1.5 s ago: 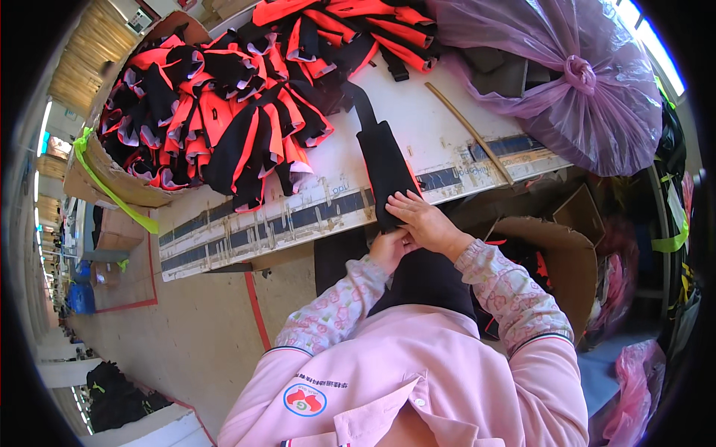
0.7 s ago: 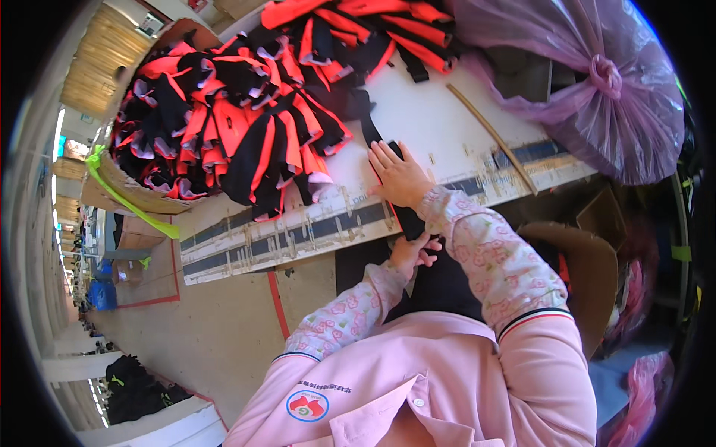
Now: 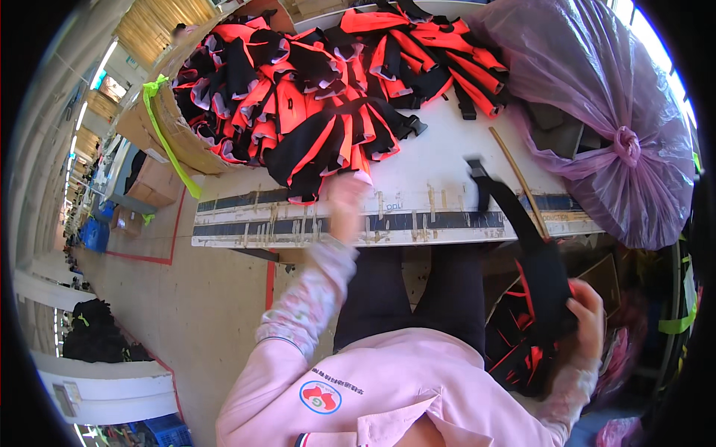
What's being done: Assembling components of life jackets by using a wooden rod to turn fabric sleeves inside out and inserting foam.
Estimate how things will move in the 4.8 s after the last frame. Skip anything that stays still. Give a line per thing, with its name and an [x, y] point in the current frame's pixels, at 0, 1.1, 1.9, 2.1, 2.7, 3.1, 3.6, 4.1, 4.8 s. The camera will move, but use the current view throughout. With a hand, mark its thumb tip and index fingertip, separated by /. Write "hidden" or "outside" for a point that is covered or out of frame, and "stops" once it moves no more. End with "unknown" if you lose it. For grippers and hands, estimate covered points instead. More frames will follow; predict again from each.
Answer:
black and orange fabric sleeve with strap: hidden [462, 211] [460, 209] [457, 210] [456, 212] [448, 210] [444, 209] [446, 209] [460, 215]
left hand: [366, 190]/[357, 181] [444, 260]/[445, 258] [433, 242]/[441, 251] [439, 240]/[456, 253] [444, 244]/[455, 250] [442, 246]/[450, 245] [441, 246]/[453, 248] [445, 245]/[456, 244] [455, 250]/[462, 246]
right hand: [573, 306]/[571, 285] [475, 257]/[472, 225] [481, 254]/[473, 231] [476, 253]/[469, 232] [460, 258]/[467, 239] [464, 252]/[467, 235] [464, 252]/[463, 237] [470, 247]/[465, 230] [444, 196]/[459, 167]

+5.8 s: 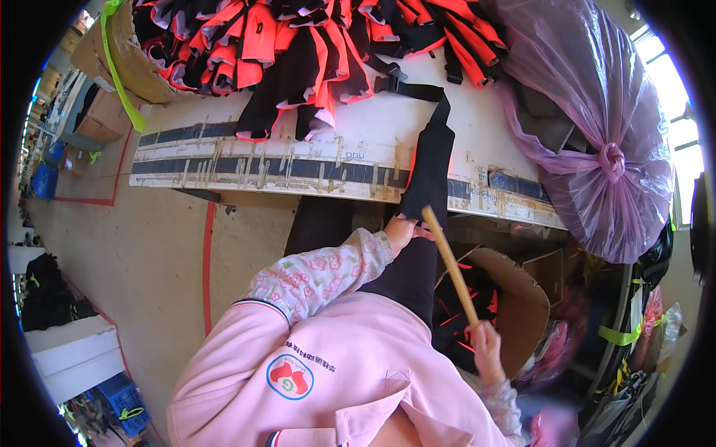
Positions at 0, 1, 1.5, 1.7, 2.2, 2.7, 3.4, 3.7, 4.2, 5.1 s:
black and orange fabric sleeve with strap: [430, 173] [421, 173] [425, 171] [434, 174] [424, 170] [421, 171] [425, 171] [424, 171] [431, 172] [418, 158]
wooden rod: [454, 272] [421, 203] [434, 243] [434, 202] [420, 226] [430, 217] [418, 239] [429, 238] [427, 197] [497, 154]
left hand: [421, 210]/[432, 210] [427, 224]/[433, 230] [426, 213]/[435, 221] [427, 221]/[437, 215] [422, 215]/[432, 220] [419, 212]/[430, 223] [418, 213]/[426, 224] [419, 212]/[428, 223] [423, 213]/[430, 223] [409, 201]/[420, 209]
right hand: [481, 324]/[472, 331] [431, 241]/[423, 254] [431, 284]/[421, 294] [431, 240]/[422, 249] [416, 274]/[407, 283] [432, 263]/[423, 272] [421, 285]/[410, 294] [430, 287]/[421, 297] [426, 239]/[417, 247] [548, 152]/[553, 159]

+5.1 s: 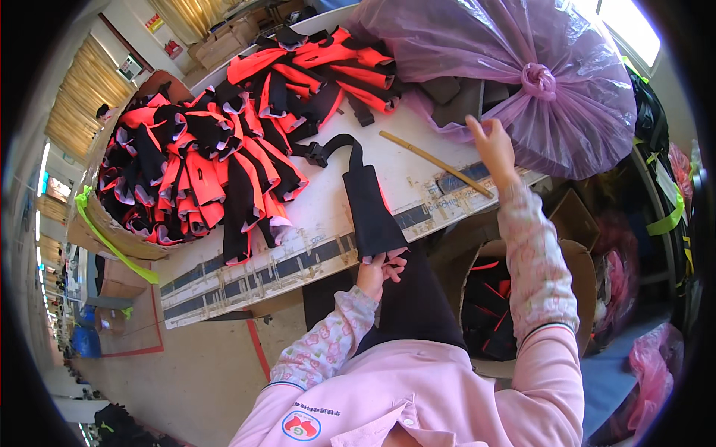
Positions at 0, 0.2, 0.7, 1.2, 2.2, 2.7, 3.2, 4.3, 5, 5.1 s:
black and orange fabric sleeve with strap: [370, 210] [372, 213] [379, 205] [384, 209] [386, 211] [387, 213] [377, 212] [371, 210] [365, 221] [365, 217]
gray foam insert: [461, 105] [456, 105] [414, 304] [387, 241] hidden hidden hidden hidden hidden hidden
left hand: [382, 249]/[397, 250] [383, 247]/[396, 248] [380, 238]/[396, 236] [392, 245]/[407, 243] [402, 262]/[410, 262] [395, 257]/[397, 247] [395, 262]/[397, 255] [360, 251]/[377, 257] [382, 259]/[390, 270] [375, 258]/[384, 264]
right hand: [473, 127]/[485, 128] [472, 122]/[468, 131] [458, 326]/[458, 332] [429, 261]/[432, 257] [404, 269]/[406, 268] [390, 269]/[394, 269] [380, 267]/[384, 273] [377, 271]/[370, 249] [337, 222]/[340, 190] [357, 246]/[351, 216]

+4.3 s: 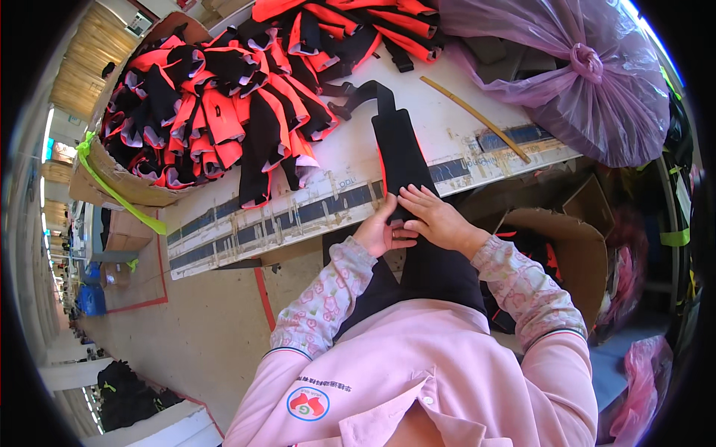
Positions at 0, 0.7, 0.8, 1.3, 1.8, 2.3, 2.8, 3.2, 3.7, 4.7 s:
black and orange fabric sleeve with strap: [402, 160] [394, 170] [394, 166] [457, 162] [488, 197] [577, 300] hidden hidden hidden hidden
black and orange fabric sleeve with strap: [267, 129] [267, 129] [267, 129] [267, 129] [267, 129] [270, 124] [434, 162] [408, 163] [403, 114] [414, 163]
left hand: [393, 199]/[409, 208] [413, 211]/[419, 223] [407, 209]/[415, 217] [408, 186]/[433, 190] [441, 199]/[452, 190] [269, 157]/[261, 142] [416, 196]/[428, 175] [405, 195]/[386, 174] [386, 149]/[382, 133] [414, 195]/[433, 203]
right hand: [411, 223]/[405, 198] [370, 167]/[374, 134] [389, 195]/[385, 162] [490, 203]/[486, 185] [515, 241]/[512, 217] [619, 297]/[620, 287] [461, 212]/[464, 162] [439, 194]/[429, 177] [451, 160]/[436, 143] [445, 202]/[438, 191]

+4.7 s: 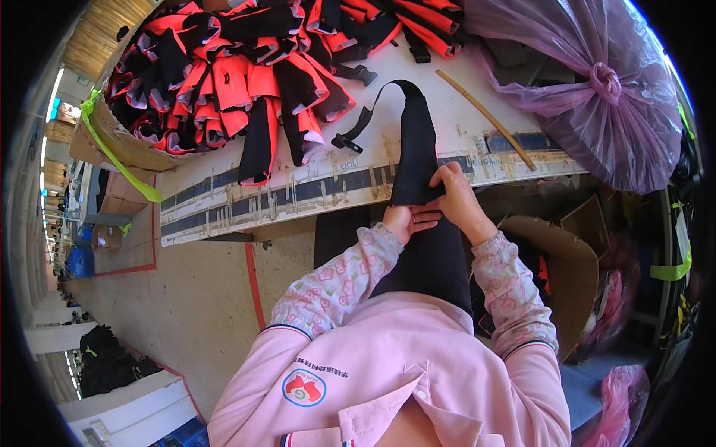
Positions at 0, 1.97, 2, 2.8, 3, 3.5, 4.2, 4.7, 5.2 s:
black and orange fabric sleeve with strap: [417, 153] [421, 162] [421, 162] [427, 163] [428, 165] [422, 161] [426, 159] [413, 154] [408, 143]
wooden rod: [489, 117] [489, 117] [489, 117] [463, 262] [465, 262] [429, 182] [441, 196] [437, 187] [481, 132]
left hand: [413, 186]/[432, 196] [418, 191]/[432, 194] [420, 193]/[434, 196] [430, 198]/[442, 196] [430, 199]/[442, 199] [435, 202]/[441, 209] [429, 194]/[442, 203] [418, 190]/[429, 195] [412, 177]/[426, 189]
right hand: [444, 197]/[439, 184] [447, 149]/[446, 125] [473, 143]/[472, 120] [497, 315]/[488, 315] [487, 315]/[477, 323] [442, 216]/[434, 232] [446, 239]/[437, 251] [450, 241]/[445, 253] [523, 138]/[527, 139]

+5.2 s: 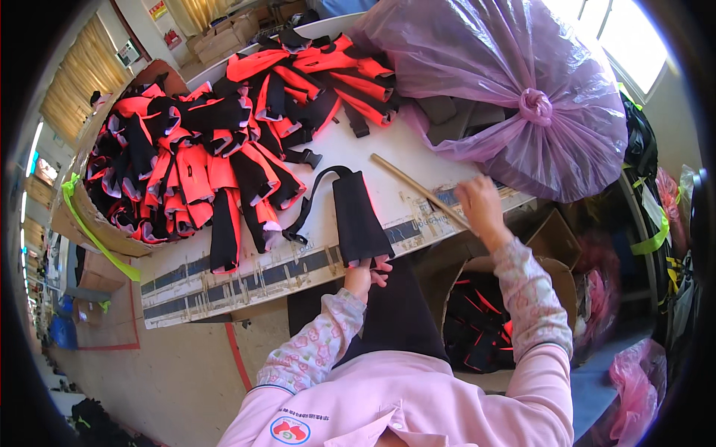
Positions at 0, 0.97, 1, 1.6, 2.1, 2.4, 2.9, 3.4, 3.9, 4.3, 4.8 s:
black and orange fabric sleeve with strap: [359, 218] [364, 207] [363, 207] [366, 214] [378, 222] [375, 219] [368, 225] [367, 229] [362, 224] [360, 228] [353, 228]
wooden rod: [425, 193] [416, 177] stops
gray foam insert: hidden [410, 266] [405, 269] [371, 256] hidden hidden hidden hidden hidden hidden hidden
left hand: [368, 249]/[383, 257] [370, 239]/[382, 242] [369, 238]/[381, 241] [376, 256]/[386, 246] [397, 266]/[404, 265] [393, 262]/[402, 263] [385, 271]/[389, 275] [379, 269]/[386, 273] [376, 263]/[384, 267] [352, 264]/[365, 266] [367, 273]/[369, 276]
right hand: [463, 190]/[468, 190] [477, 278]/[468, 264] [472, 285]/[462, 270] [395, 280]/[378, 257] [402, 285]/[403, 284] [390, 285]/[392, 285] [371, 278]/[374, 284] [373, 282]/[370, 278] [377, 276]/[359, 251] [374, 281]/[362, 258] [335, 235]/[340, 202]

